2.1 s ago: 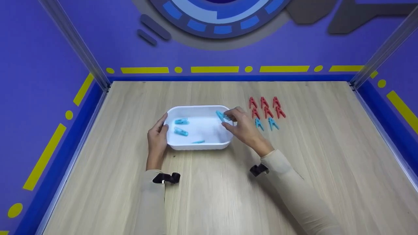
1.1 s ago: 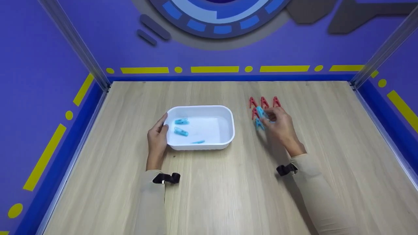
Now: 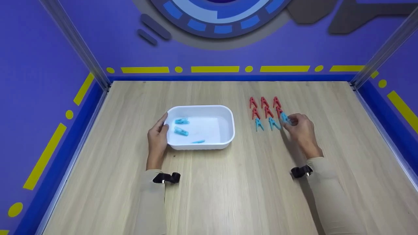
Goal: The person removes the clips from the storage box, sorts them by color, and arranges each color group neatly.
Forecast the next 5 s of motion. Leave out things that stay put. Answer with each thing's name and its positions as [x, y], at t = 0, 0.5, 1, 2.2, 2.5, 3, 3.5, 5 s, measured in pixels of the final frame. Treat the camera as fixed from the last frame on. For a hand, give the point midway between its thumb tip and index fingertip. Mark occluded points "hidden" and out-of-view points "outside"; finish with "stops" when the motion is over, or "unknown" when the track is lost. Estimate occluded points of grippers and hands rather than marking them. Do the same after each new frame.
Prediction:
right hand: [288, 124] [288, 126] [287, 127] [245, 118] [225, 122] [204, 132] [192, 138] [194, 146]

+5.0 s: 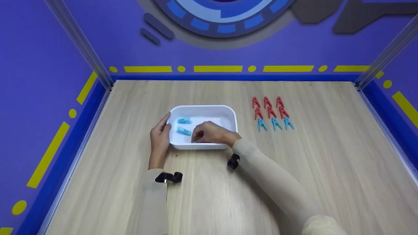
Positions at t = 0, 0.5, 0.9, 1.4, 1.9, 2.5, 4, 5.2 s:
blue clothespin: hidden [197, 138] [201, 131] [212, 125] [230, 123] [251, 130] [262, 138] [267, 137]
right hand: [197, 145] [198, 140] [203, 133] [214, 129] [231, 126] [250, 129] [263, 140] [269, 142]

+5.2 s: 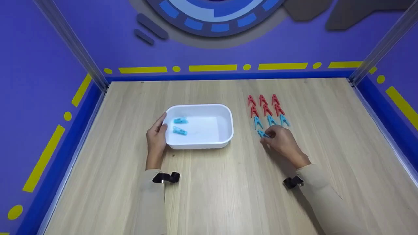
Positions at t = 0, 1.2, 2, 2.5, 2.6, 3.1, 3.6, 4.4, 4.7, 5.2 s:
right hand: [266, 140] [263, 138] [254, 122] [224, 120] [219, 121] [201, 125] [192, 128] [187, 132] stops

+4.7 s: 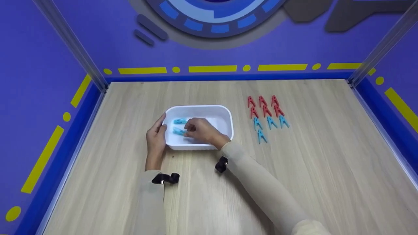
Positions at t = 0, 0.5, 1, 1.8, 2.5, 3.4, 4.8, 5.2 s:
blue clothespin: [180, 132] [179, 132] [180, 132] [176, 137] [197, 128] [266, 130] [276, 136] [276, 137]
right hand: [188, 135] [188, 136] [187, 135] [185, 137] [205, 131] [274, 134] [279, 134] [279, 137]

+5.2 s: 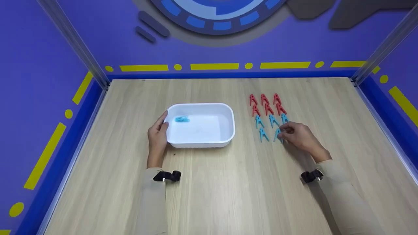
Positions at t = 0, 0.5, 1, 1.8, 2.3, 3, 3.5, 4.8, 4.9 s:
blue clothespin: [182, 119] [182, 119] [182, 119] [182, 119] [182, 119] [181, 119] [180, 123] [194, 113] [199, 112]
right hand: [281, 135] [282, 134] [267, 123] [205, 120] [189, 117] [184, 118] [186, 125] [199, 118] [204, 117]

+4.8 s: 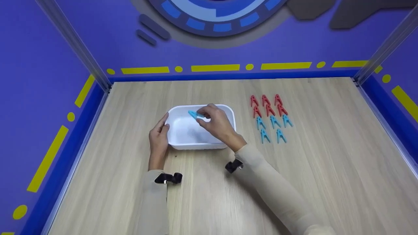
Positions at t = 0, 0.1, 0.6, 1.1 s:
blue clothespin: [195, 115] [200, 114] [238, 106] [267, 109]
right hand: [200, 120] [205, 119] [241, 111] [271, 115]

